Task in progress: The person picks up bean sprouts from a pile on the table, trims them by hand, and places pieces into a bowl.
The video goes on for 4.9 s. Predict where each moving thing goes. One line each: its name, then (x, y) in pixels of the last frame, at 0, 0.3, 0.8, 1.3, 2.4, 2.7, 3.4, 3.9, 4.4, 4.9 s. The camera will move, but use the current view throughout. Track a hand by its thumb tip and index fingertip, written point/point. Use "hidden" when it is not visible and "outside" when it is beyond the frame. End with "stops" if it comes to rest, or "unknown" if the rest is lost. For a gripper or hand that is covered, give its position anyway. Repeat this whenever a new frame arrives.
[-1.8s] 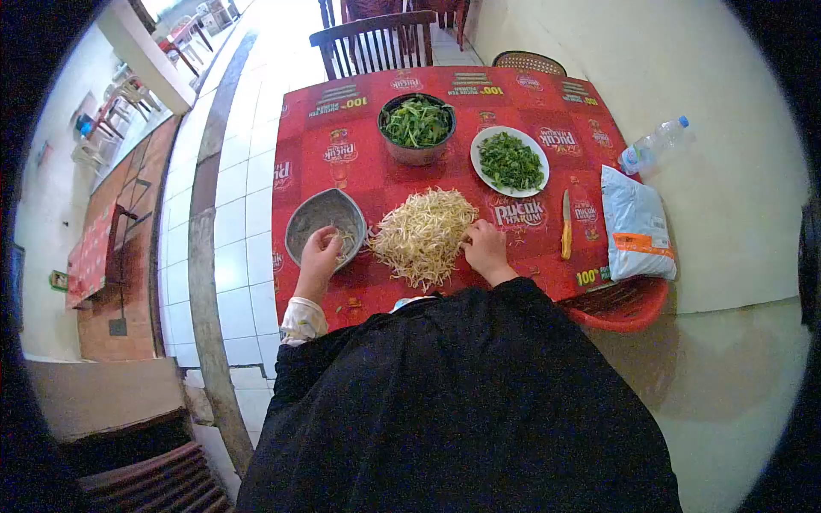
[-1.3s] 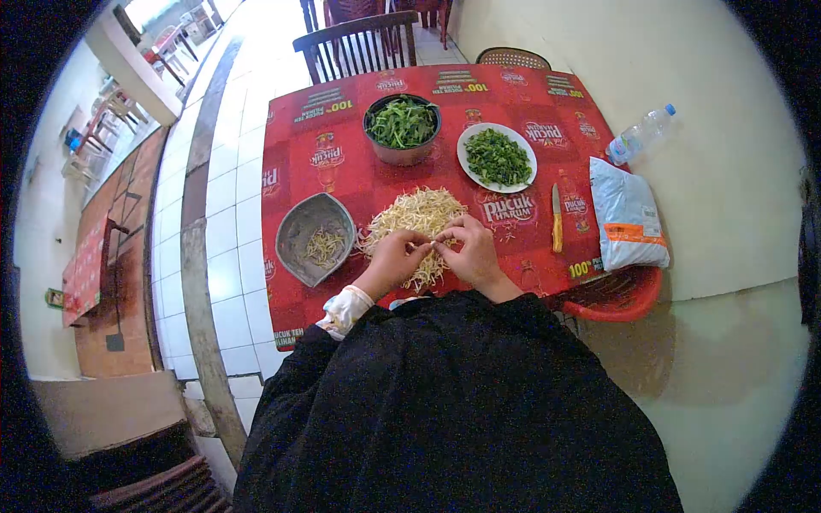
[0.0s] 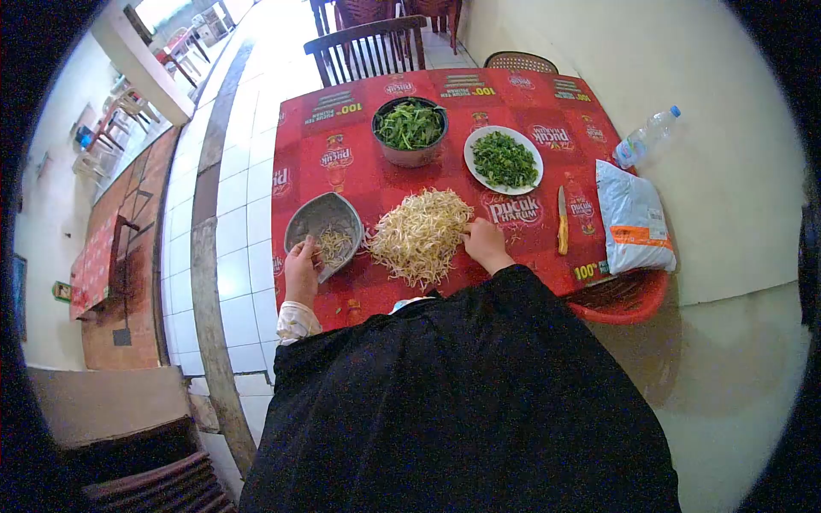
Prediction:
bean sprout: (464, 231) (464, 242) (439, 237) (433, 246) (314, 239) hidden hidden hidden hidden hidden
bean sprout: hidden hidden hidden hidden (460, 237) (459, 241) (435, 252) (435, 276) (370, 245) (314, 242)
left hand: (309, 236)/(313, 243) (326, 234)/(327, 237) (433, 239)/(434, 238) (429, 249)/(427, 245) (313, 236)/(306, 233) (333, 232)/(327, 224) (435, 256)/(434, 257) (434, 282)/(434, 284) (366, 245)/(366, 250) (314, 243)/(310, 234)
right hand: (468, 236)/(470, 232) (467, 245)/(473, 240) (442, 243)/(450, 239) (436, 244)/(439, 242) (463, 244)/(466, 236) (460, 245)/(464, 238) (440, 255)/(438, 250) (440, 279)/(436, 277) (497, 222)/(498, 223) (446, 237)/(440, 234)

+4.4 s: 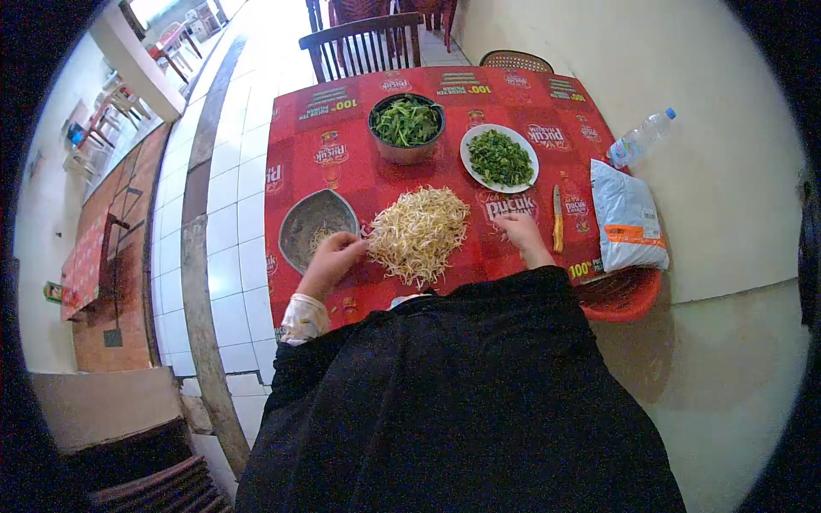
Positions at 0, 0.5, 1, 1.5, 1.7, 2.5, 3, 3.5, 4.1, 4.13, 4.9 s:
bean sprout: (368, 242) (310, 240) hidden hidden hidden hidden hidden hidden hidden hidden hidden
bean sprout: hidden hidden (429, 239) (430, 258) (436, 260) (461, 228) (472, 222) (456, 212) (460, 217) (460, 217) (359, 218)
left hand: (364, 243)/(364, 248) (310, 240)/(306, 232) (369, 254)/(367, 243) (428, 263)/(424, 254) (432, 263)/(430, 258) (460, 230)/(458, 233) (470, 220)/(465, 220) (456, 213)/(455, 217) (455, 211)/(458, 215) (455, 211)/(458, 216) (355, 218)/(358, 217)
right hand: (494, 220)/(495, 221) (444, 235)/(438, 231) (436, 246)/(435, 241) (438, 261)/(442, 256) (443, 266)/(448, 261) (499, 206)/(498, 205) (477, 229)/(477, 232) (500, 200)/(502, 201) (469, 227)/(469, 224) (469, 228)/(469, 224) (511, 211)/(511, 203)

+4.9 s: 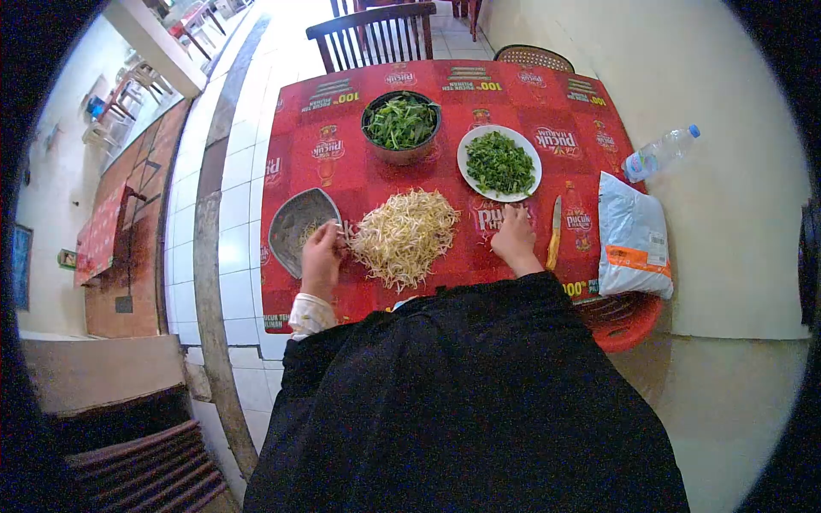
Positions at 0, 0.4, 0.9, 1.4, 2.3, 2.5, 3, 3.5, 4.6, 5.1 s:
bean sprout: hidden (451, 232) (449, 234) (450, 255) (320, 235) hidden hidden hidden hidden hidden
bean sprout: hidden hidden hidden hidden hidden (455, 225) (451, 246) (452, 252) (443, 236) (459, 242)
left hand: (332, 224)/(336, 222) (299, 236)/(297, 232) (394, 237)/(396, 229) (451, 258)/(442, 261) (320, 236)/(321, 234) (310, 238)/(304, 234) (445, 250)/(438, 238) (450, 252)/(450, 255) (433, 234)/(439, 237) (455, 250)/(456, 243)
right hand: (499, 224)/(501, 215) (449, 240)/(456, 236) (449, 241)/(453, 226) (458, 256)/(458, 232) (464, 236)/(456, 233) (462, 237)/(458, 234) (456, 247)/(457, 236) (458, 251)/(457, 235) (453, 240)/(452, 234) (467, 231)/(465, 226)

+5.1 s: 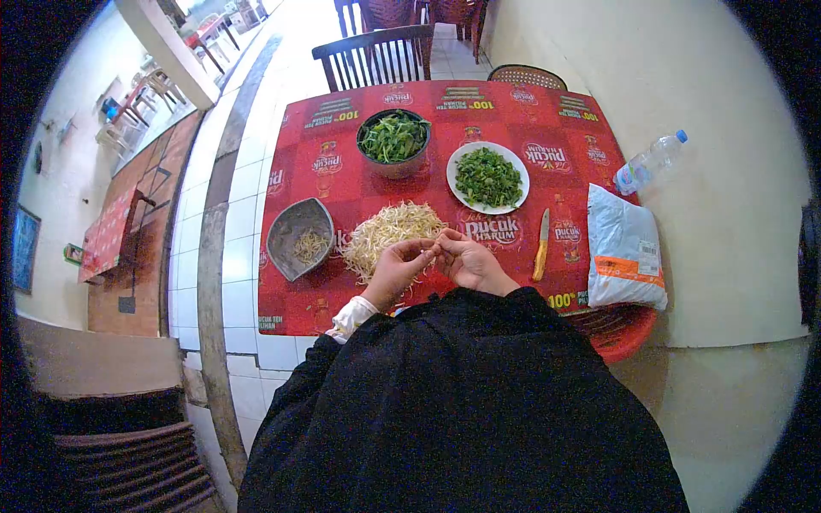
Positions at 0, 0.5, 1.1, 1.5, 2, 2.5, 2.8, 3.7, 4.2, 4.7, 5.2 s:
bean sprout: (437, 245) (428, 247) (434, 270) (348, 251) hidden hidden hidden hidden hidden hidden hidden
bean sprout: hidden hidden hidden hidden (434, 245) (432, 246) (429, 256) (430, 255) (327, 242) hidden hidden
left hand: (432, 252)/(435, 246) (428, 251)/(430, 248) (430, 273)/(429, 269) (343, 250)/(345, 254) (298, 248)/(292, 244) (362, 242)/(358, 232) (425, 260)/(421, 247) (426, 258)/(425, 254) (321, 239)/(326, 242) (304, 250)/(303, 246) (421, 266)/(420, 264)
right hand: (445, 235)/(444, 231) (434, 249)/(433, 241) (439, 271)/(437, 270) (498, 233)/(500, 231) (444, 255)/(439, 250) (436, 252)/(437, 242) (435, 256)/(435, 241) (433, 251)/(436, 238) (464, 247)/(459, 241) (433, 276)/(433, 271) (424, 254)/(424, 251)

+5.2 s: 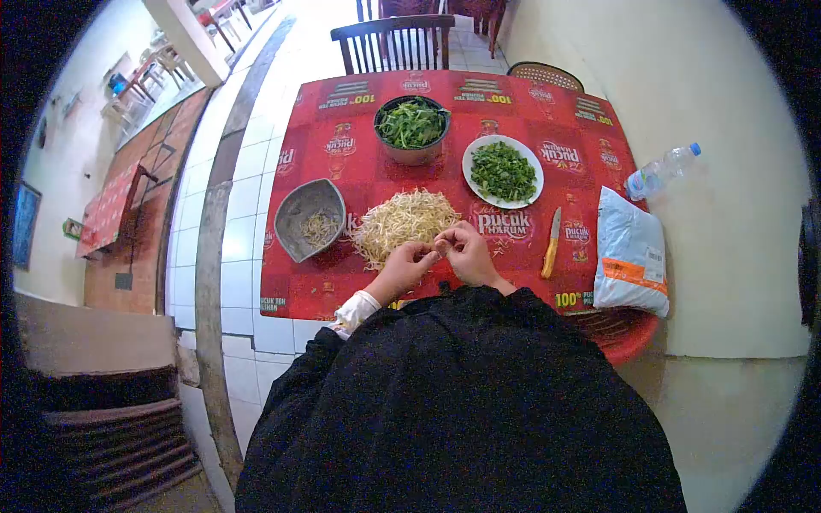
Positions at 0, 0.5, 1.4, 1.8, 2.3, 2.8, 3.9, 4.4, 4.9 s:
pile of bean sprouts: (405, 228) (405, 228) (395, 229) (387, 225) (394, 227) (400, 230) stops
bean sprout: hidden hidden hidden hidden hidden (442, 197) (454, 246) (359, 235) (310, 225)
left hand: (437, 255)/(434, 253) (433, 268)/(432, 262) (298, 226)/(297, 232) (298, 235)/(299, 235) (368, 239)/(368, 237) (377, 262)/(377, 260) (453, 250)/(449, 250) (358, 235)/(355, 235) (314, 226)/(311, 222)
right hand: (440, 243)/(440, 240) (437, 262)/(437, 266) (441, 224)/(423, 194) (419, 225)/(415, 202) (427, 265)/(401, 247) (441, 206)/(445, 199) (456, 246)/(456, 244) (485, 225)/(485, 223) (456, 224)/(461, 223)

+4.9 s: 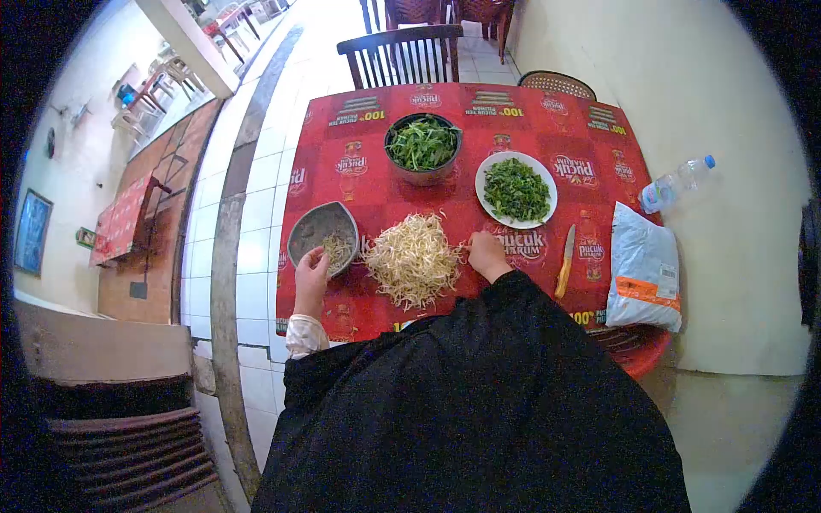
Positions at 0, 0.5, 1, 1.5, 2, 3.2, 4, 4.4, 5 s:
bean sprout: (468, 242) (461, 269) (451, 284) (364, 258) hidden hidden hidden hidden hidden
bean sprout: hidden hidden hidden hidden (469, 247) (344, 252) hidden hidden hidden
bean sprout: hidden hidden hidden hidden hidden hidden (464, 265) (460, 267) (448, 280)
left hand: (327, 253)/(323, 248) (455, 276)/(453, 269) (453, 290)/(453, 286) (362, 260)/(359, 261) (337, 257)/(330, 249) (345, 253)/(349, 257) (445, 275)/(442, 256) (442, 273)/(439, 260) (449, 280)/(448, 273)
right hand: (470, 247)/(474, 245) (467, 268)/(465, 263) (459, 284)/(453, 281) (495, 259)/(498, 250) (473, 250)/(475, 246) (483, 250)/(474, 240) (471, 271)/(472, 268) (465, 275)/(464, 255) (455, 287)/(444, 263)

